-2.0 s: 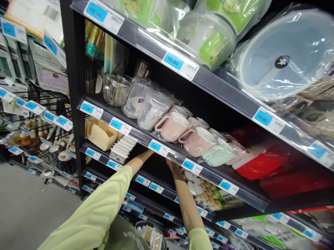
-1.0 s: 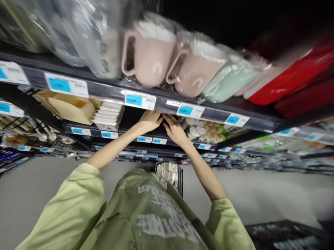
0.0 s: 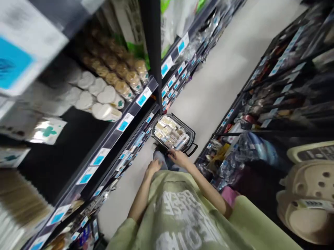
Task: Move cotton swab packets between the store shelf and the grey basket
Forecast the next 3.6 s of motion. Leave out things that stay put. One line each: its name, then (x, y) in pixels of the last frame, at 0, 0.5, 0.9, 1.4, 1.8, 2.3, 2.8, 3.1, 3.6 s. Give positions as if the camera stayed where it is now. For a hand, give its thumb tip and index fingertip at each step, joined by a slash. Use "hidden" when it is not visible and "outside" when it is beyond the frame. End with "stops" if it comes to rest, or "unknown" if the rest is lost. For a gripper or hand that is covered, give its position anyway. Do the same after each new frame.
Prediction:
left hand: (163, 162)/(160, 159) (167, 173)/(158, 164) (164, 165)/(157, 157) stops
right hand: (169, 155)/(167, 151) (177, 151)/(177, 147) (172, 140)/(173, 138) (173, 142)/(173, 141) (170, 143)/(169, 142) (177, 138)/(177, 136) stops

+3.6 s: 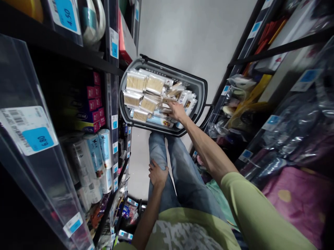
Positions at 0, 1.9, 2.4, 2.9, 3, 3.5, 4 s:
bunch of cotton swab packets with green clover logo: (168, 107) outside outside outside outside outside outside
left hand: (165, 165)/(152, 160) outside unknown

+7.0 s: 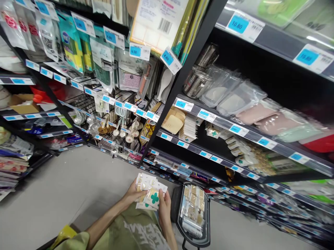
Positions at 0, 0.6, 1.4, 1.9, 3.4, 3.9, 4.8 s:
left hand: (149, 191)/(145, 180) (151, 190)/(148, 181) (148, 190)/(149, 183) (149, 190)/(147, 182) (148, 187)/(144, 186) (144, 183)/(143, 184) (145, 185)/(142, 183)
right hand: (161, 189)/(158, 188) (159, 189)/(160, 186) (149, 194)/(155, 187) (158, 190)/(158, 189) (147, 194)/(157, 185) (159, 189)/(159, 190) (152, 191)/(153, 186)

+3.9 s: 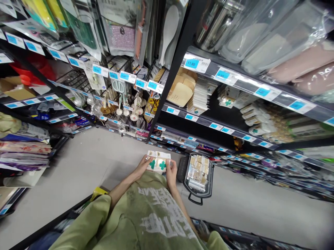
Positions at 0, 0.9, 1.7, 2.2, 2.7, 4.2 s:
bunch of cotton swab packets with green clover logo: (158, 162) (155, 163) (177, 156) (173, 159) (164, 153) (243, 156)
left hand: (153, 156)/(152, 157) (153, 158)/(151, 157) (151, 143)/(157, 140) (162, 147)/(167, 147) (154, 147)/(161, 146) (245, 159)/(240, 149)
right hand: (167, 161)/(167, 161) (161, 163)/(161, 158) (169, 160)/(183, 154) (162, 162)/(172, 154) (159, 159)/(172, 153) (233, 159)/(240, 156)

